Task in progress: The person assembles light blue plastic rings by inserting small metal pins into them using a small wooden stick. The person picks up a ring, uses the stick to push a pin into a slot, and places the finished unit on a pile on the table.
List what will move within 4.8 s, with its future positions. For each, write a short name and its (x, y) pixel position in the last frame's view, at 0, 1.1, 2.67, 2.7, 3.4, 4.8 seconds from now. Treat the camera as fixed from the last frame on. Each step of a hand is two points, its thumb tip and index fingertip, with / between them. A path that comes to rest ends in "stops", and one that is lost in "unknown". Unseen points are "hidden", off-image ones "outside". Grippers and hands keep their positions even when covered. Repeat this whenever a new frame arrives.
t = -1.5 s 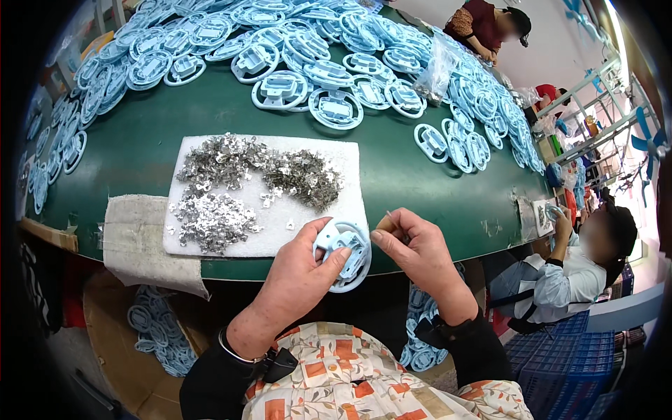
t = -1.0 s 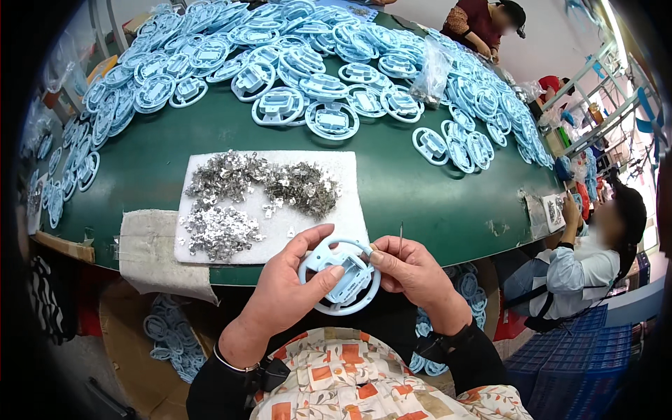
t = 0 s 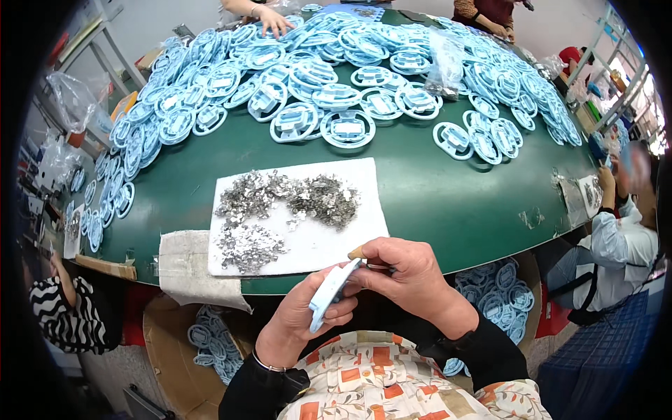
light blue plastic ring: (332, 292) (304, 308) (332, 285) stops
thin stick tool: hidden (298, 248) (347, 267) (347, 268) (347, 263) hidden
small metal clip: hidden (289, 248) (336, 267) (336, 268) hidden hidden
left hand: (326, 268)/(355, 274) (291, 309)/(296, 281) (312, 259)/(321, 251) stops
right hand: (355, 275)/(354, 259) (298, 253)/(299, 245) (344, 274)/(349, 269) (344, 275)/(349, 270) (363, 277)/(348, 256) (370, 276)/(359, 268)

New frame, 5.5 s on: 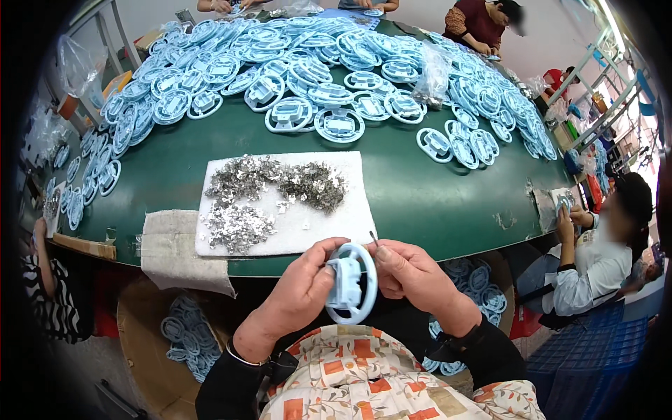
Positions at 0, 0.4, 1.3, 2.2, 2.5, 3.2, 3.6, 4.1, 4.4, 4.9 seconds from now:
light blue plastic ring: (349, 282) (327, 280) (326, 278) (320, 278) (318, 272) (324, 268) stops
thin stick tool: (375, 240) (360, 235) (363, 216) (284, 205) (312, 214) (365, 236) (344, 247) (344, 253) (349, 240) hidden
small metal clip: hidden hidden hidden (288, 209) (308, 223) (346, 247) (336, 249) (337, 253) hidden hidden
left hand: (336, 269)/(346, 242) (326, 270)/(352, 260) (317, 254)/(323, 252) (311, 254)/(314, 251) (305, 233)/(309, 235) (312, 242)/(320, 235) (310, 242)/(318, 235) (327, 251)/(320, 235) (317, 242)/(319, 236) (312, 238)/(318, 233)
right hand: (380, 255)/(358, 258) (345, 268)/(355, 263) (356, 234)/(353, 231) (297, 209)/(299, 203) (319, 227)/(322, 218) (357, 253)/(357, 247) (348, 255)/(349, 250) (345, 259)/(349, 253) (358, 257)/(353, 241) (365, 272)/(343, 247)

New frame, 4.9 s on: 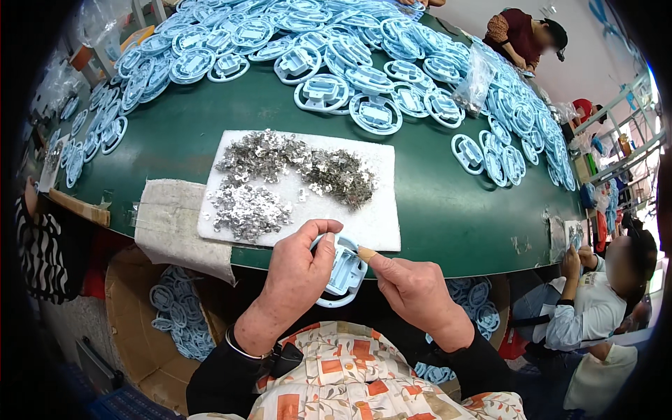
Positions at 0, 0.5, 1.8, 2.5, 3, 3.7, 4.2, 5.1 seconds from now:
light blue plastic ring: (338, 270) (339, 271) (359, 285) (331, 274) (329, 274) (239, 285) hidden hidden
thin stick tool: hidden hidden (389, 247) (381, 245) (371, 243) (423, 229) (448, 221) (436, 232)
left hand: (330, 235)/(337, 230) (329, 237)/(337, 230) (349, 272)/(361, 237) (327, 261)/(362, 249) (324, 260)/(359, 247) (209, 264)/(289, 254) (116, 308)/(117, 301) (325, 99)/(313, 63)
right hand: (380, 278)/(363, 250) (378, 277)/(360, 251) (386, 262)/(373, 259) (362, 268)/(370, 254) (363, 272)/(360, 250) (419, 254)/(408, 242) (441, 226)/(435, 215) (435, 234)/(430, 224)

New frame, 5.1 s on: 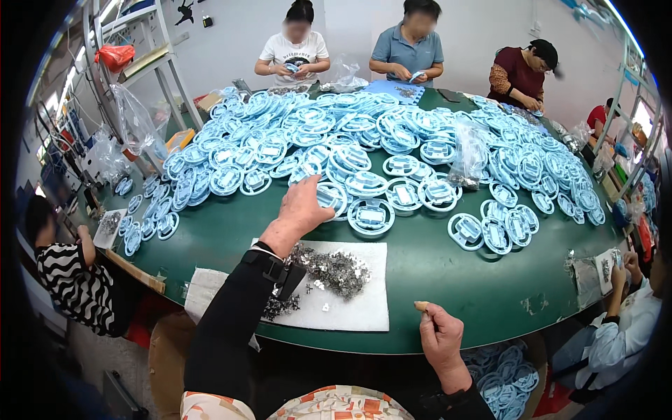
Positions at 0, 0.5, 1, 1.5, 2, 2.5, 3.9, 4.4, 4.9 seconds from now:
light blue plastic ring: (327, 198) (352, 235) (394, 300) (403, 311) (416, 321) (401, 318) (375, 341) (330, 354) (312, 357)
thin stick tool: (426, 312) (430, 303) (434, 300) (435, 298) (434, 296) (433, 299) (421, 319) (347, 301) (308, 286)
left hand: (328, 208)/(316, 177) (341, 255)/(351, 197) (370, 317)/(399, 263) (374, 324)/(410, 271) (384, 332)/(428, 282) (371, 332)/(409, 282) (354, 324)/(369, 318) (325, 339)/(338, 339) (304, 327)/(316, 329)
right hand: (425, 313)/(421, 305) (429, 309)/(423, 301) (427, 307)/(419, 299) (430, 306)/(421, 299) (429, 305)/(421, 298) (428, 308)/(420, 301) (403, 333)/(395, 332) (344, 309)/(342, 300) (315, 290)/(318, 286)

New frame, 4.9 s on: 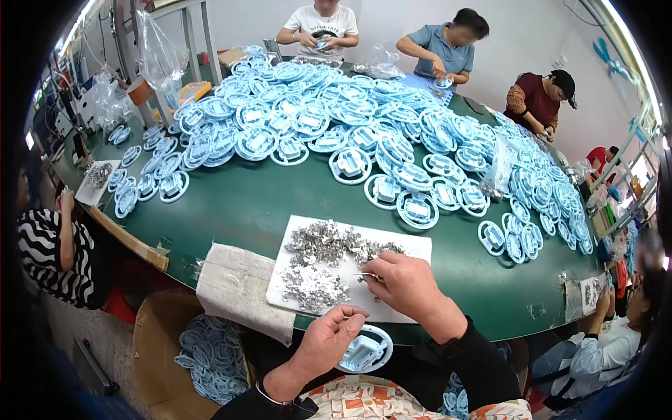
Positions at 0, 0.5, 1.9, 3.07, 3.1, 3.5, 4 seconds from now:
light blue plastic ring: (362, 350) (375, 326) (386, 305) (393, 330) stops
thin stick tool: (362, 274) (391, 301) (451, 310) hidden hidden (414, 321) hidden
small metal clip: (361, 279) (389, 306) (424, 324) (413, 317) (413, 317) (407, 319) hidden
left hand: (358, 318)/(365, 320) (383, 308)/(376, 304) (359, 282)/(370, 273) (389, 314)/(391, 299) (389, 314)/(391, 299) (397, 318)/(389, 303) (389, 313)/(388, 303)
right hand: (370, 279)/(374, 275) (398, 307)/(405, 302) (430, 328)/(428, 326) (418, 322)/(421, 316) (417, 322)/(420, 316) (415, 324)/(419, 318) (424, 334)/(418, 316)

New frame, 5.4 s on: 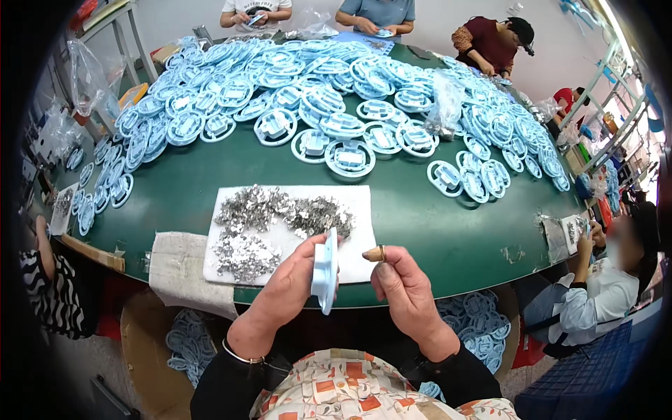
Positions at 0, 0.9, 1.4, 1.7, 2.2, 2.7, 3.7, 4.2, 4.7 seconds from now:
light blue plastic ring: (328, 271) (314, 275) (347, 311) (316, 328) (300, 325) (314, 313) (323, 292) stops
thin stick tool: hidden hidden (390, 279) (292, 264) (314, 241) (345, 264) (361, 269) (345, 273) (325, 279)
small metal clip: hidden hidden hidden hidden (295, 261) (324, 278) (343, 279) (337, 281) (323, 282)
left hand: (315, 250)/(333, 240) (304, 259)/(332, 249) (341, 305)/(344, 292) (313, 316)/(319, 304) (282, 283)/(297, 280) (313, 284)/(312, 275) (316, 290)/(313, 267) stops
right hand: (379, 271)/(367, 258) (321, 326)/(318, 290) (373, 294)/(367, 291) (303, 261)/(292, 252) (296, 261)/(300, 261) (328, 281)/(333, 281) (349, 283)/(352, 278) (343, 285)/(345, 276) (335, 284)/(336, 276)

